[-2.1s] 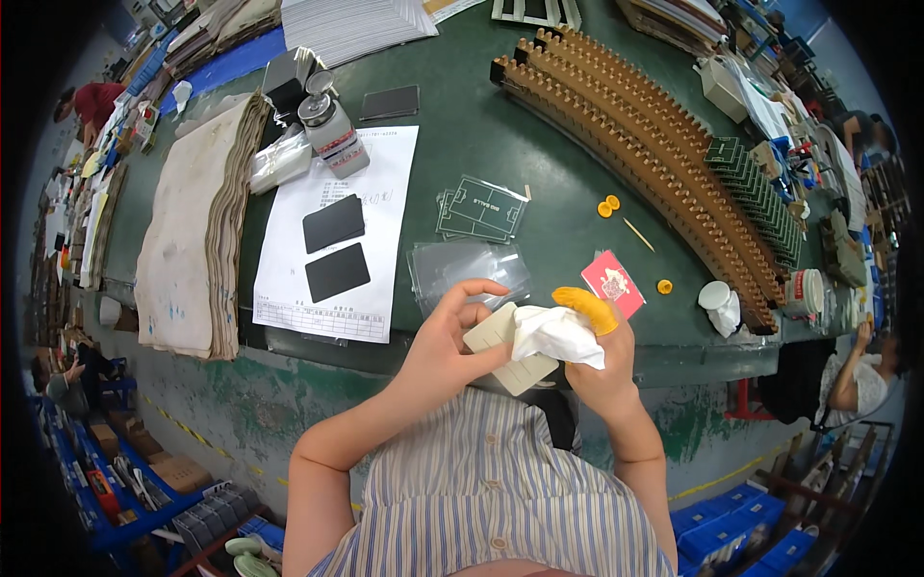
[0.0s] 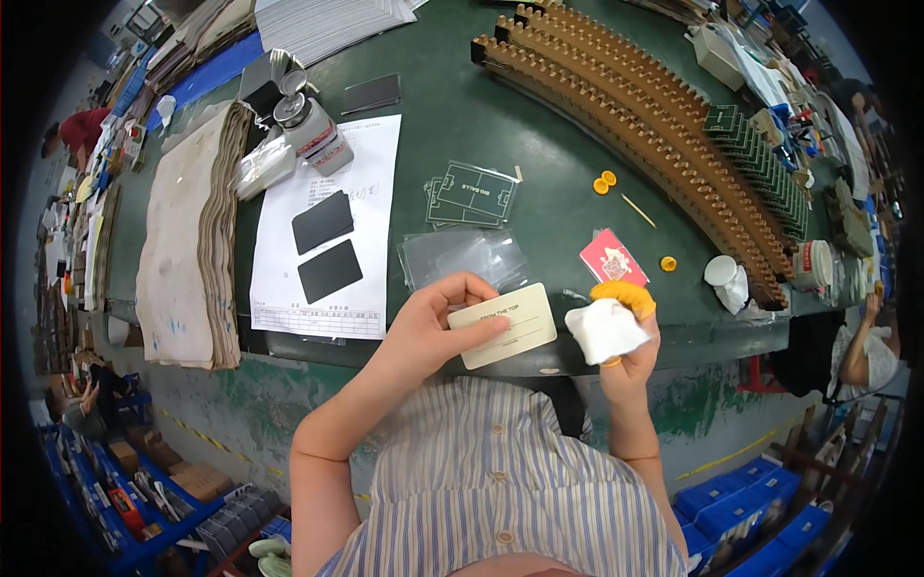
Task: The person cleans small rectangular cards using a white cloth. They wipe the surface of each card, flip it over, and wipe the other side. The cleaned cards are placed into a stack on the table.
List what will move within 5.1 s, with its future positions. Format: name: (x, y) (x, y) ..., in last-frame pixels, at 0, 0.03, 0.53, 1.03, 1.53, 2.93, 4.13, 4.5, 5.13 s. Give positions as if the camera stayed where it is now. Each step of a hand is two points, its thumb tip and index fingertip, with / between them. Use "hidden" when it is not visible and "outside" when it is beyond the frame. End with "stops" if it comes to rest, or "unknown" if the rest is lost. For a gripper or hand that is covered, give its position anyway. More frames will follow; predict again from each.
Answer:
green and cream soccer-field card: (502, 326) (503, 326) (504, 320) (502, 320) (500, 307) (546, 251) (575, 313) (585, 311) (520, 254)
white cleaning cloth: (605, 330) (604, 334) (606, 353) (591, 350) (619, 331) (698, 277) (719, 290) (719, 290) (695, 278)
left hand: (508, 327)/(498, 312) (508, 326)/(498, 311) (507, 317)/(496, 306) (509, 316)/(497, 304) (506, 300)/(490, 290) (515, 270)/(516, 277) (536, 328)/(561, 335) (521, 315)/(555, 272) (495, 256)/(491, 245)
right hand: (593, 329)/(596, 306) (591, 332)/(595, 310) (587, 350)/(601, 329) (579, 347)/(586, 326) (597, 335)/(603, 318) (716, 297)/(739, 286) (621, 329)/(673, 250) (596, 318)/(683, 248) (702, 307)/(713, 311)

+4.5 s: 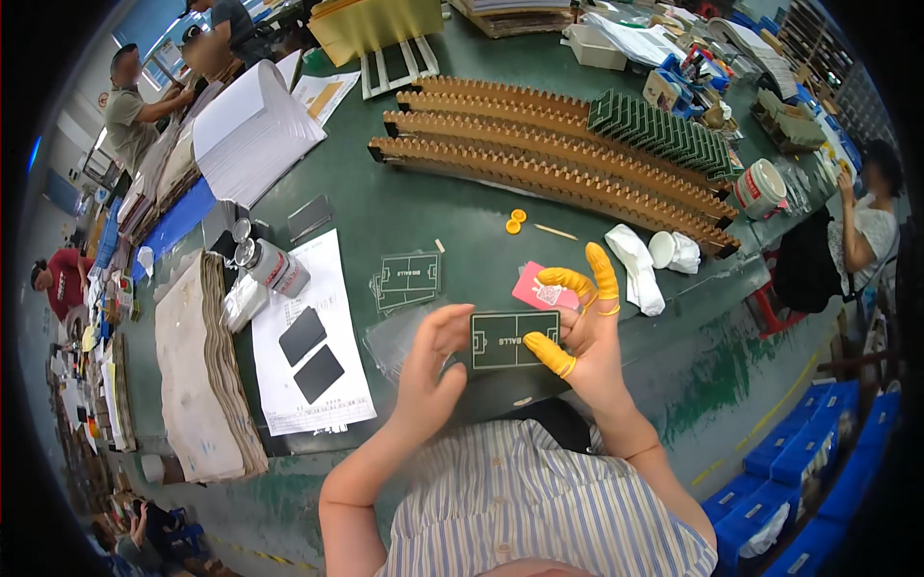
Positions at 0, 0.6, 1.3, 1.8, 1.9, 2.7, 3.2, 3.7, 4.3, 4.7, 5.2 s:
green and cream soccer-field card: (515, 340) (448, 313) (370, 308) (362, 315) (364, 316) (374, 322) (383, 324) (370, 328) (365, 337) (382, 347) (399, 357)
white cleaning cloth: (635, 270) (634, 266) (664, 277) (677, 296) (677, 299) (652, 250) (240, 224) (243, 247) (285, 237) (445, 281) (425, 323)
left hand: (466, 362)/(477, 318) (427, 323)/(423, 315) (348, 315)/(358, 301) (343, 321)/(351, 312) (344, 321)/(351, 314) (353, 325)/(351, 320) (363, 323)/(364, 320) (353, 329)/(353, 327) (346, 338)/(342, 337) (364, 346)/(358, 346) (384, 360)/(372, 361)
right hand: (530, 342)/(587, 249) (655, 288)/(668, 286) (691, 281)/(700, 276) (709, 289)/(714, 276) (707, 299)/(715, 283) (699, 210)/(680, 202) (281, 212)/(258, 212) (280, 235)/(260, 247) (345, 229)/(304, 233) (488, 294)/(454, 286) (465, 352)/(436, 339)

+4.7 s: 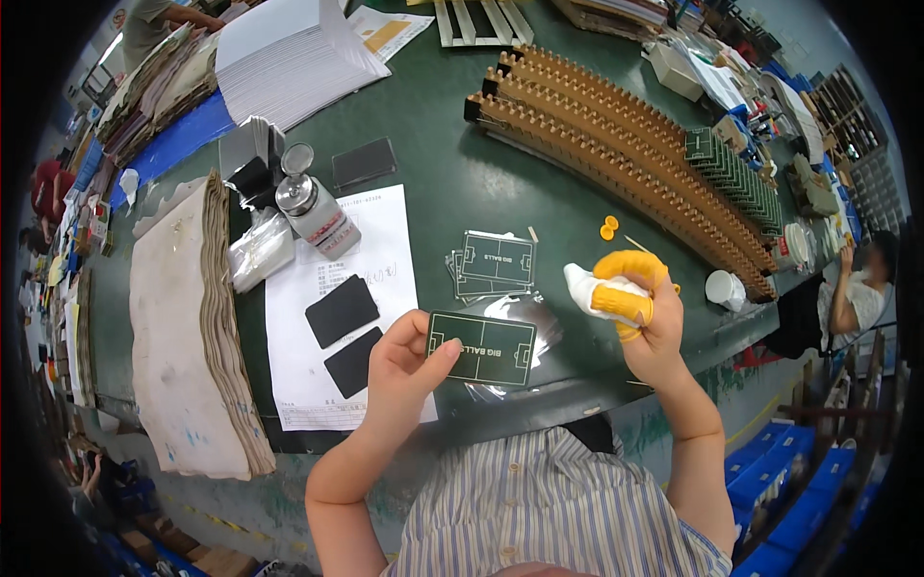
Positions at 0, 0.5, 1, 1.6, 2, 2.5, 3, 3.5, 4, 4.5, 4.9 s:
green and cream soccer-field card: (481, 349) (493, 361) (498, 370) (490, 358) (493, 360) (494, 365) (491, 357) (491, 347) (492, 338) (501, 330) (541, 328)
white cleaning cloth: (596, 291) (551, 332) (533, 333) (585, 322) (534, 327) (523, 324) (582, 314) (595, 312) (601, 311) (686, 306) (711, 301)
left hand: (457, 345)/(447, 344) (474, 362)/(457, 362) (481, 374)/(467, 372) (468, 361)/(454, 360) (472, 363)/(457, 362) (477, 369)/(463, 365) (470, 363)/(455, 364) (472, 360)/(456, 357) (471, 348)/(459, 343) (490, 349)/(474, 327) (534, 348)/(516, 320)
right hand: (611, 306)/(590, 295) (565, 360)/(552, 348) (548, 363)/(531, 352) (582, 344)/(576, 333) (548, 360)/(532, 345) (545, 360)/(525, 344) (582, 338)/(576, 324) (592, 332)/(590, 320) (610, 332)/(600, 316) (684, 323)/(684, 303) (707, 317)/(713, 297)

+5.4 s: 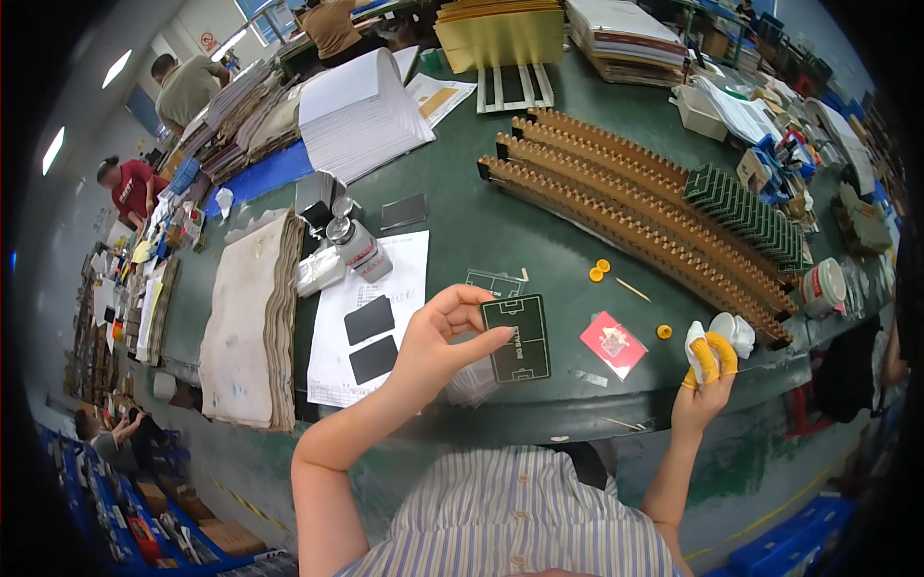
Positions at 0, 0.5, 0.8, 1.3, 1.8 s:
green and cream soccer-field card: (517, 339) (537, 335) (535, 316) (550, 330) (555, 341)
left hand: (505, 337)/(495, 305) (515, 339)/(513, 314) (517, 351)/(536, 350) (530, 371)/(544, 369) (539, 379)/(544, 382)

